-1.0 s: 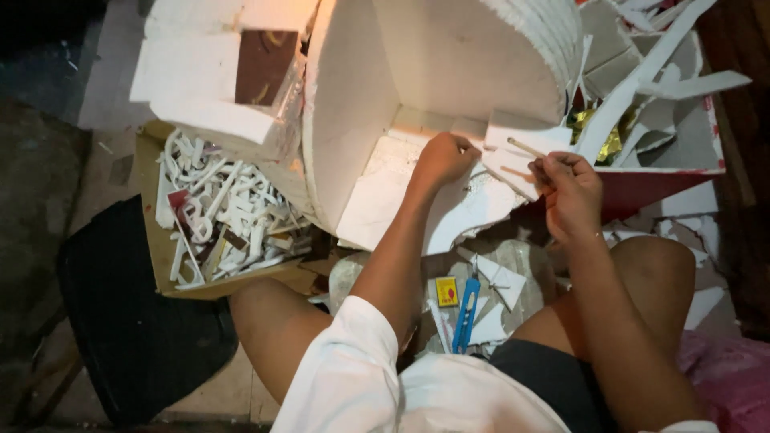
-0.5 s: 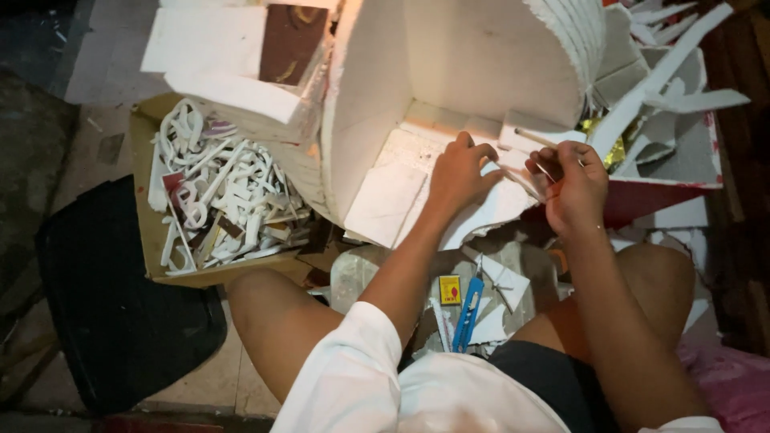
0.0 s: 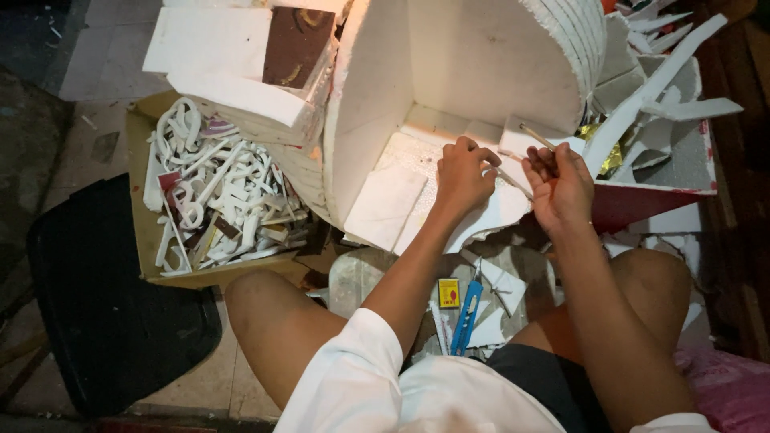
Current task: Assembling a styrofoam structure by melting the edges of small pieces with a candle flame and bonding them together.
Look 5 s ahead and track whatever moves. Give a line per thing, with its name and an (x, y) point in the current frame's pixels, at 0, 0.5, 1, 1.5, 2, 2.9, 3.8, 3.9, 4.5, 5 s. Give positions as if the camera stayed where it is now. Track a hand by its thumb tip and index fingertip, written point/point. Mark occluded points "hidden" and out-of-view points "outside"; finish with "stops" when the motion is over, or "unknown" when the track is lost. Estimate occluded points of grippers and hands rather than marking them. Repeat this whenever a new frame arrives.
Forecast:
left hand: (493, 174)/(495, 169) (501, 175)/(495, 170) (501, 168)/(484, 160) (504, 170)/(490, 172) (506, 168)/(498, 175) (502, 166)/(494, 167) (497, 172)/(487, 176) (495, 167)/(487, 170) (639, 229)/(634, 222) (511, 163)/(489, 173)

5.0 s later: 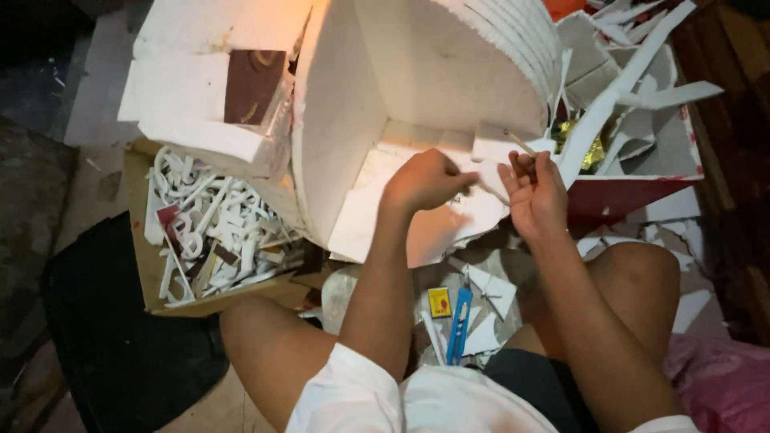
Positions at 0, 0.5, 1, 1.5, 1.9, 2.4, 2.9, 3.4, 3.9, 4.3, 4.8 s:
thin pale stick with a charred tip: (521, 144) (521, 142) (526, 141) (599, 127) (602, 181) (598, 187) (598, 196) (597, 197) (594, 202) stops
left hand: (479, 174)/(463, 184) (482, 171)/(462, 170) (478, 174)/(464, 174) (483, 169)/(485, 169) (509, 197)/(496, 179) (507, 198)/(526, 165) (499, 193)/(533, 177) (500, 194)/(535, 183) (494, 192)/(532, 182) (520, 193)/(508, 175) (497, 231)/(455, 182)
right hand: (552, 151)/(538, 158) (551, 151)/(538, 159) (555, 149)/(541, 157) (621, 147)/(604, 153) (630, 193)/(612, 202) (623, 203)/(613, 208) (620, 212)/(611, 213) (618, 211)/(607, 216) (614, 216)/(604, 221) (618, 219)/(616, 216) (624, 219)/(621, 217)

